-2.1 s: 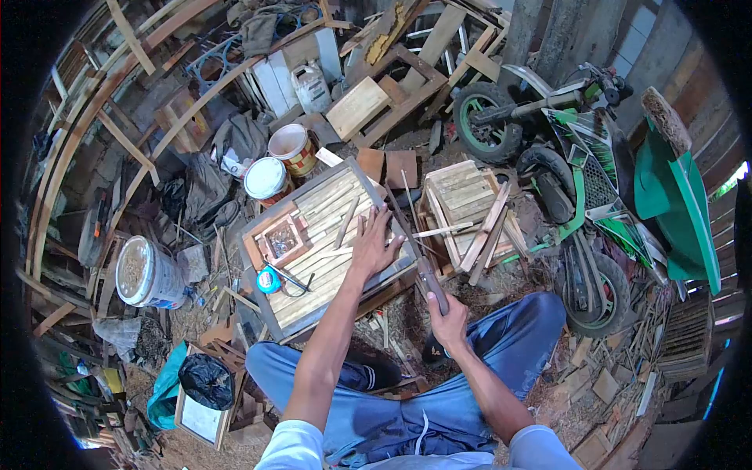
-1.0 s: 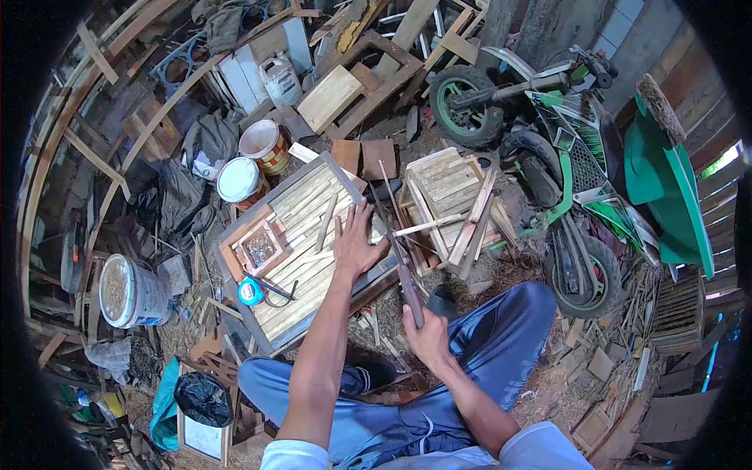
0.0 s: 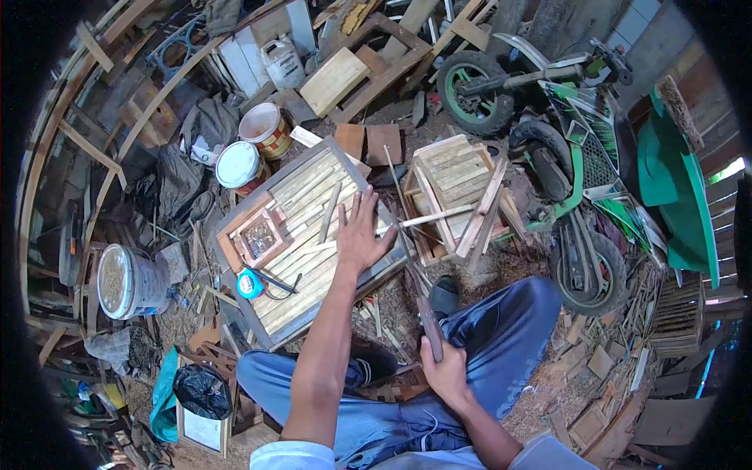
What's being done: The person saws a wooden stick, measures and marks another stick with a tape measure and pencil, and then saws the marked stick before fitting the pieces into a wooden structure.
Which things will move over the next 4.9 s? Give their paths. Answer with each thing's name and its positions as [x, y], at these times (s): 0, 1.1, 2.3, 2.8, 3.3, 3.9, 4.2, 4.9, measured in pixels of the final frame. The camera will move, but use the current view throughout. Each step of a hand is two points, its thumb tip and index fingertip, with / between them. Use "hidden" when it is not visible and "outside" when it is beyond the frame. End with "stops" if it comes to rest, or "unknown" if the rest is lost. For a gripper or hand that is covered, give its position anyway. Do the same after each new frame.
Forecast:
hand saw with brown handle: [422, 298] [409, 251] [409, 255] [402, 235] [403, 237] [422, 290] [406, 275] [421, 288]
right hand: [422, 331]/[422, 336] [411, 289]/[416, 295] [413, 290]/[416, 305] [405, 268]/[410, 280] [405, 273]/[410, 285] [427, 326]/[429, 340] [402, 319]/[407, 334] [425, 323]/[428, 337]

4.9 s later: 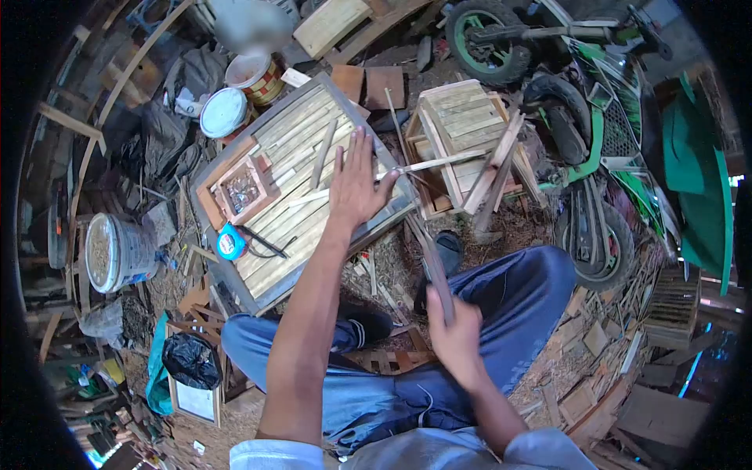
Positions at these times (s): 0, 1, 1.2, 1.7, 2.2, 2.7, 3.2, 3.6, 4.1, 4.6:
hand saw with brown handle: [428, 249] [407, 177] [418, 201] [428, 241] [439, 261] [432, 233] [411, 174] [415, 189] [414, 183] [428, 213]
thin pale wooden stick: [385, 175] [393, 172] [398, 190] [389, 175] [391, 176] [398, 172] stops
right hand: [430, 293]/[433, 308] [410, 222]/[415, 238] [414, 241]/[418, 259] [435, 297]/[435, 296] [445, 320]/[443, 310] [440, 286]/[437, 281] [417, 228]/[421, 227] [418, 240]/[421, 240] [421, 224]/[421, 234] [429, 258]/[430, 259]

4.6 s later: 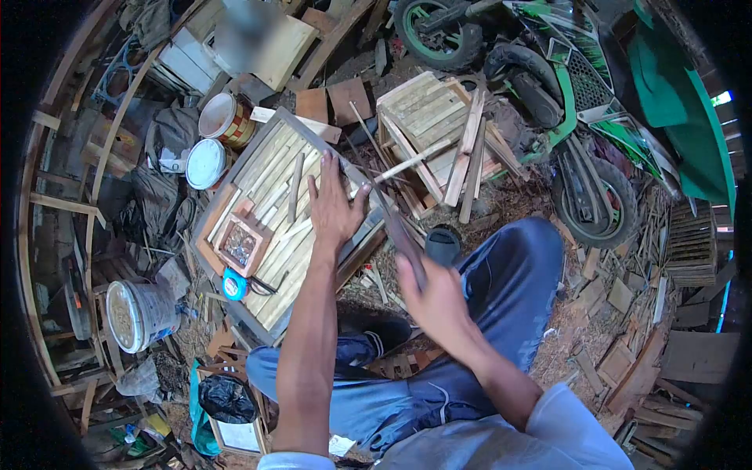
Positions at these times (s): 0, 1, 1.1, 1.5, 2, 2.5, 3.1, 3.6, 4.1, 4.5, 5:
hand saw with brown handle: [392, 221] [390, 222] [407, 251] [381, 216] [414, 231] [363, 177] [365, 172] [356, 190] [382, 180] [340, 186] [380, 177]
left hand: [367, 186]/[332, 156] [341, 154]/[313, 140] [341, 156]/[315, 141] stops
right hand: [402, 264]/[406, 264] [404, 278]/[408, 280] [429, 313]/[428, 300] [400, 269]/[401, 264] [443, 282]/[449, 287] [379, 211]/[395, 220] [386, 201]/[397, 206] [396, 209]/[430, 225] [412, 218]/[417, 227] [357, 193]/[403, 202] [407, 200]/[415, 212]

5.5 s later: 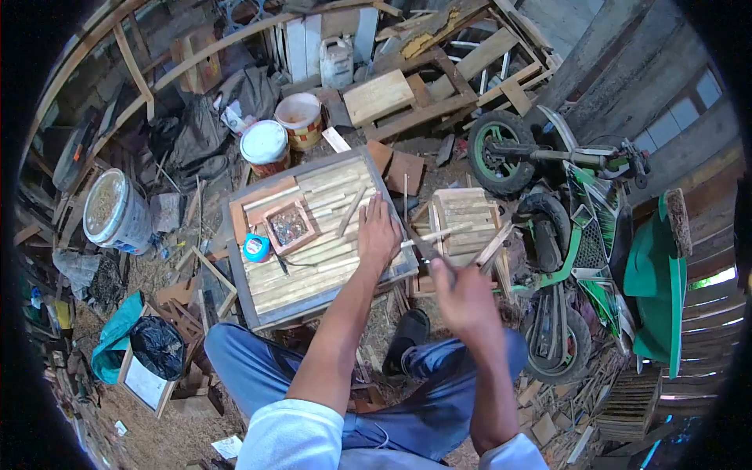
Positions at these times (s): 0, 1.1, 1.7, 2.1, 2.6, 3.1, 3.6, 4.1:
hand saw with brown handle: [422, 247] [417, 234] [425, 249] [425, 256] [421, 254] [416, 261] [418, 309] [419, 285]
left hand: [391, 219]/[382, 199] [392, 231]/[383, 206] [396, 235]/[393, 227] [398, 256]/[392, 250] [400, 251]/[394, 239] [406, 249]/[395, 213] stops
right hand: [438, 263]/[447, 286] [426, 258]/[428, 272] [437, 270]/[436, 279] [441, 279]/[434, 294] [434, 283]/[428, 303] [421, 296]/[417, 310] [420, 342]/[416, 351] [424, 323]/[420, 335]

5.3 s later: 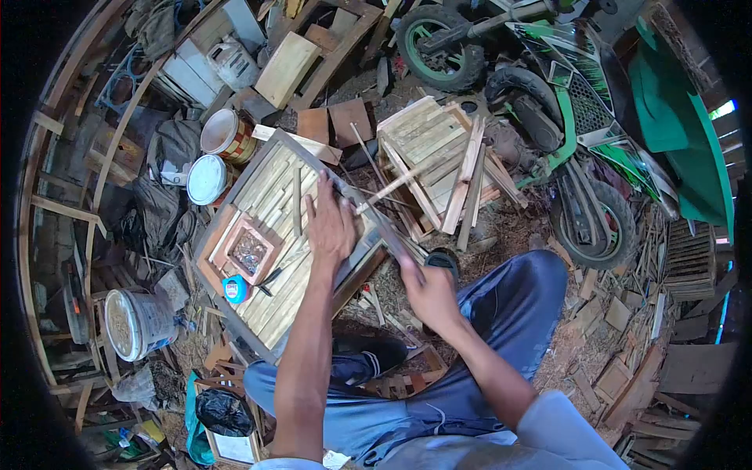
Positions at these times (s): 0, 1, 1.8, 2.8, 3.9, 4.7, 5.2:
hand saw with brown handle: [385, 233] [400, 253] [380, 267] [292, 242] [333, 238] stops
thin pale wooden stick: [356, 211] [310, 245] [291, 282] [254, 355] [276, 325] [301, 318] [301, 318]
left hand: [346, 200]/[329, 180] [341, 200]/[321, 178] [337, 250]/[332, 242] [205, 356]/[195, 343] [245, 354]/[242, 349] [272, 349]/[264, 349] [370, 159]/[371, 151]
right hand: [412, 271]/[416, 286] [431, 285]/[443, 308] [396, 294]/[407, 296] [332, 285]/[342, 268] [311, 313]/[303, 302] [396, 239]/[395, 230] [390, 200]/[391, 194]

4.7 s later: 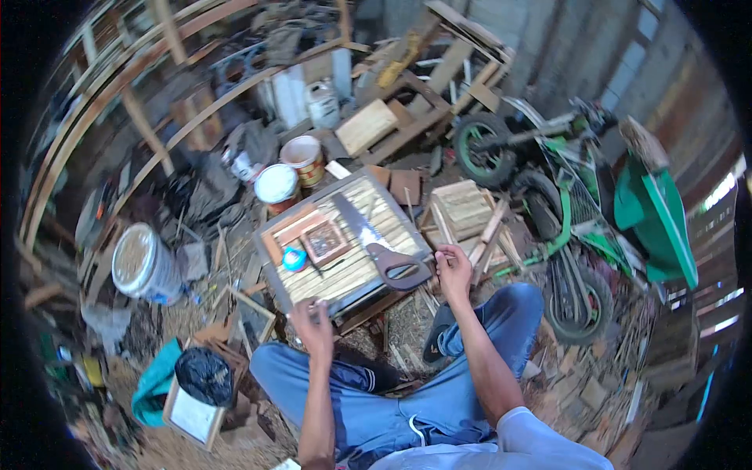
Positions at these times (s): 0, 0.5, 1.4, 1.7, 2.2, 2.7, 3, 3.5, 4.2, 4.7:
short pale wooden stick offcut: hidden hidden [396, 233] [405, 219] [449, 196] [515, 232] [519, 247] [513, 240] stops
left hand: [323, 304]/[316, 302] [430, 205]/[431, 201] [390, 217]/[388, 219] [396, 206]/[395, 205] [447, 184]/[440, 174] [508, 212]/[499, 208] [504, 236]/[502, 226] [504, 251]/[511, 237] [495, 243]/[503, 227] [449, 217]/[455, 211]
right hand: [438, 253]/[439, 247] [430, 242]/[431, 239] [408, 237]/[408, 236] [411, 220]/[412, 215] [448, 210]/[448, 202] [524, 249]/[520, 243] [530, 265]/[530, 263] [520, 251]/[520, 252] [521, 239]/[520, 241] [517, 228]/[514, 226]

